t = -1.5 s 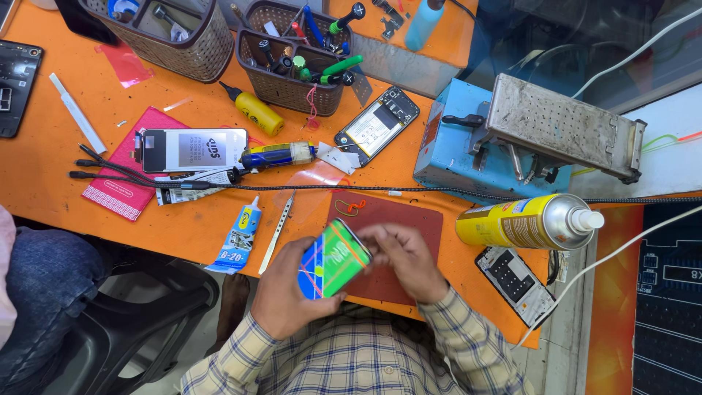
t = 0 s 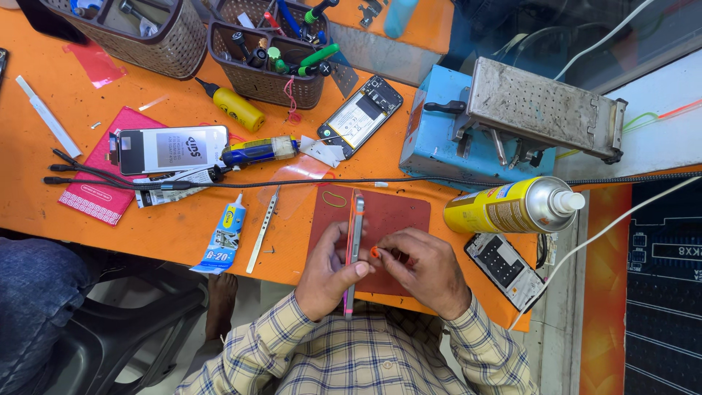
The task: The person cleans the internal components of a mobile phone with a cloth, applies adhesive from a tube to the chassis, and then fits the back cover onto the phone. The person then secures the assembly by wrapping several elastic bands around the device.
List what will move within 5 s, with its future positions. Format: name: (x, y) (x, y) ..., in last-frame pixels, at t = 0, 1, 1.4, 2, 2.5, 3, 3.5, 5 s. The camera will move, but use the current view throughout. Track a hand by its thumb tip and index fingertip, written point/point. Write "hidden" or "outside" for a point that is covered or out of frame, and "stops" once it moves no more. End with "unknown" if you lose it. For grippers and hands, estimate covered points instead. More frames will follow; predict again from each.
smartphone with green and blue screen: (353, 255) (356, 257) (386, 323) (305, 211) (364, 301) (299, 200) (334, 201) (365, 262)
orange rubber band: (375, 252) (420, 282) (424, 285) (383, 271) (373, 244) (357, 248) (347, 235) (396, 258)
left hand: (369, 264)/(365, 233) (359, 296)/(359, 236) (362, 343)/(372, 268) (320, 233)/(304, 188) (331, 298)/(354, 273) (320, 234)/(291, 176) (319, 228)/(319, 181) (334, 265)/(354, 229)
right hand: (383, 253)/(382, 243) (409, 286)/(401, 265) (374, 369)/(406, 266) outside/(504, 362) (356, 243)/(349, 194) (489, 360)/(442, 243) (345, 270)/(334, 269) (383, 275)/(375, 241)

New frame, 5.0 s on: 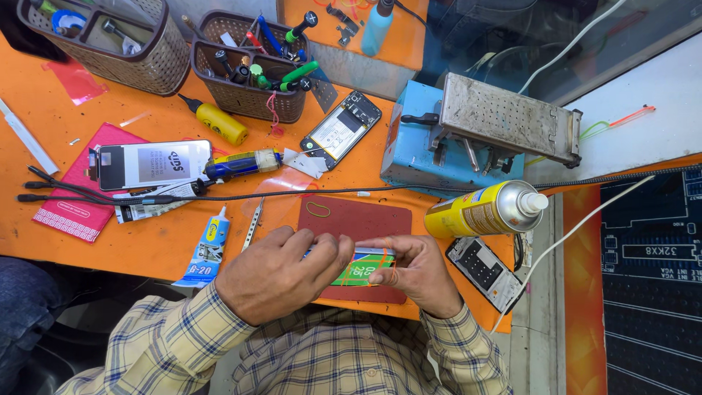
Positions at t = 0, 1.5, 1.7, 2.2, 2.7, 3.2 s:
smartphone with green and blue screen: (353, 267) (353, 252) (349, 249) (353, 250) (357, 250) (361, 252)
orange rubber band: (383, 261) (357, 240) hidden hidden hidden hidden
left hand: (324, 270)/(342, 234) (376, 284)/(349, 215) (374, 278)/(338, 212) (376, 283)/(330, 216) (380, 286)/(334, 215) (378, 287)/(341, 216)
right hand: (371, 279)/(362, 248) (379, 254)/(384, 242) (380, 253)/(382, 241) (378, 261)/(382, 247) (382, 264)/(384, 249) (382, 270)/(382, 255)

